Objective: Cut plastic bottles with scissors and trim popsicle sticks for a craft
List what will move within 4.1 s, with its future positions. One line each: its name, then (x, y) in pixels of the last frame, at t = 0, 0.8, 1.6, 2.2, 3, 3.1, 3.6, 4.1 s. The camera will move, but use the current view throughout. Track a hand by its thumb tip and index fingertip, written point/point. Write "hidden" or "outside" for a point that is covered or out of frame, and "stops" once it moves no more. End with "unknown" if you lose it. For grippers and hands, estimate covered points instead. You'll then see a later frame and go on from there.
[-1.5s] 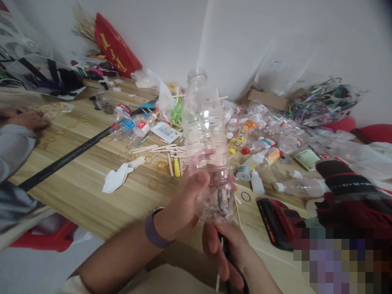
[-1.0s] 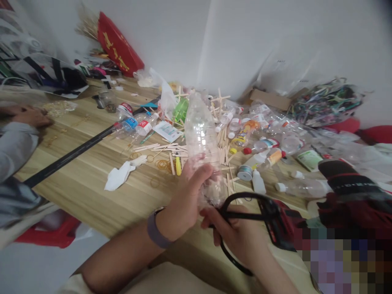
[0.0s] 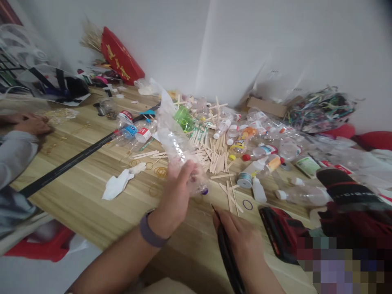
clear plastic bottle without label: (179, 150) (180, 147) (210, 200) (165, 182) (92, 128) (122, 138) (126, 138) (139, 166)
left hand: (194, 160)/(192, 158) (197, 175)/(188, 156) (182, 201)/(192, 181) (127, 175)/(119, 167) (132, 149)/(112, 134) (136, 151)/(120, 136) (139, 151)/(125, 136) (125, 154)/(145, 156)
right hand: (216, 213)/(212, 207) (230, 238)/(215, 223) (237, 213)/(240, 188) (192, 197)/(190, 191) (170, 193)/(170, 183) (172, 192)/(172, 183) (180, 200)/(176, 188) (175, 199)/(181, 176)

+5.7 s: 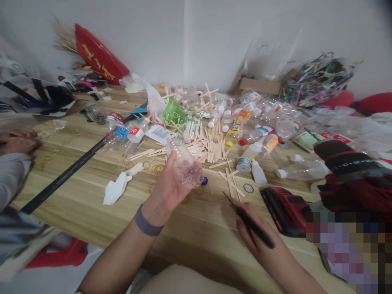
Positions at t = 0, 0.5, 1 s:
black scissors: (246, 218) (229, 206) (223, 228)
left hand: (175, 152)/(189, 155) (180, 152)/(190, 154) (184, 157)/(193, 160)
right hand: (238, 218)/(228, 207) (215, 209)/(213, 213) (215, 226)/(221, 233)

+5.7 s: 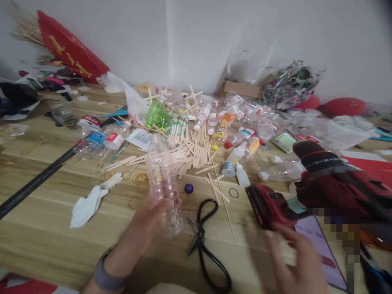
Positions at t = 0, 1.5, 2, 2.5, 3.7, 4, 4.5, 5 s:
clear plastic bottle without label: (163, 185) (172, 188) (173, 205) (175, 214) (192, 194) (184, 214) (174, 207) (173, 209)
black scissors: (203, 237) hidden hidden (267, 253) (274, 233) stops
left hand: (173, 195)/(171, 183) (180, 221)/(173, 187) (174, 224)/(184, 199) (170, 211)/(185, 203) (196, 227)/(179, 185) (189, 219)/(189, 184) (180, 209)/(176, 185) (178, 206)/(176, 189)

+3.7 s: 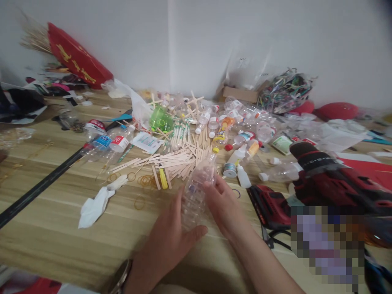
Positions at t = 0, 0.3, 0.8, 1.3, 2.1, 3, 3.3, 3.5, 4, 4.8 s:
clear plastic bottle without label: (197, 194) (190, 213) (180, 207) (179, 209) (176, 203) (169, 169) (162, 168) (160, 168) (157, 164) (153, 177)
blue bottle cap: (194, 189) (194, 189) (194, 189) (194, 189) (194, 188) (199, 182) stops
wooden popsicle stick: hidden hidden hidden hidden hidden hidden hidden hidden (195, 153) (204, 229)
left hand: (201, 225)/(184, 185) (196, 215)/(193, 184) (186, 207)/(180, 186) (184, 204)/(180, 190) (180, 199)/(180, 194) (172, 183)/(158, 168) (163, 178)/(155, 163) (163, 178)/(155, 163) (162, 183)/(156, 165) (188, 239)/(189, 238)
right hand: (203, 180)/(200, 170) (208, 182)/(196, 176) (236, 193)/(237, 199) (228, 206)/(231, 214) (194, 192)/(190, 189) (198, 186)/(196, 181) (203, 178)/(202, 177) (208, 170)/(206, 171) (196, 151)/(200, 150) (221, 208)/(219, 211)

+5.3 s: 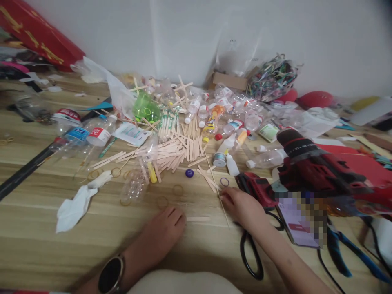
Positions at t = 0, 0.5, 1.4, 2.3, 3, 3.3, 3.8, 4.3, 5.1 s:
black scissors: (251, 234) (256, 231) (226, 254) (202, 221) (189, 222) (189, 222) (188, 217) stops
left hand: (176, 224)/(182, 224) (175, 223)/(182, 227) (225, 283)/(222, 292) (178, 245)/(188, 232) (180, 244)/(188, 231) (179, 245)/(187, 232) (175, 245)/(184, 230) (177, 245)/(186, 231) (182, 244)/(186, 236)
right hand: (224, 196)/(222, 198) (249, 233)/(254, 244) (224, 239)/(222, 232) (205, 214)/(209, 213) (202, 214)/(204, 215) (205, 214)/(204, 216) (197, 212)/(201, 208) (199, 215)/(203, 212) (200, 212)/(203, 214)

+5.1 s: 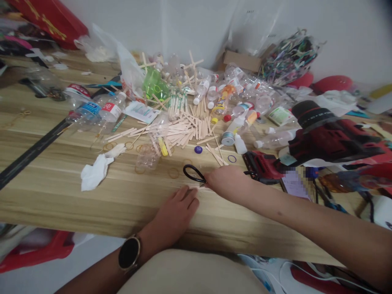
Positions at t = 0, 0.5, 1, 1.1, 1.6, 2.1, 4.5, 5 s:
black scissors: (202, 178) (197, 181) (213, 189) (217, 191) (214, 194) (216, 195) (219, 202) (216, 187)
wooden popsicle stick: (202, 189) (195, 188) (195, 188) (195, 188) (195, 188) (195, 188) (193, 175) (201, 171)
left hand: (192, 207)/(195, 202) (180, 213)/(183, 208) (159, 205)/(164, 202) (157, 204)/(163, 200) (153, 201)/(160, 197) (153, 200)/(159, 196) (191, 184)/(190, 191) (191, 183)/(194, 191)
right hand: (209, 181)/(211, 184) (209, 190)/(208, 192) unknown

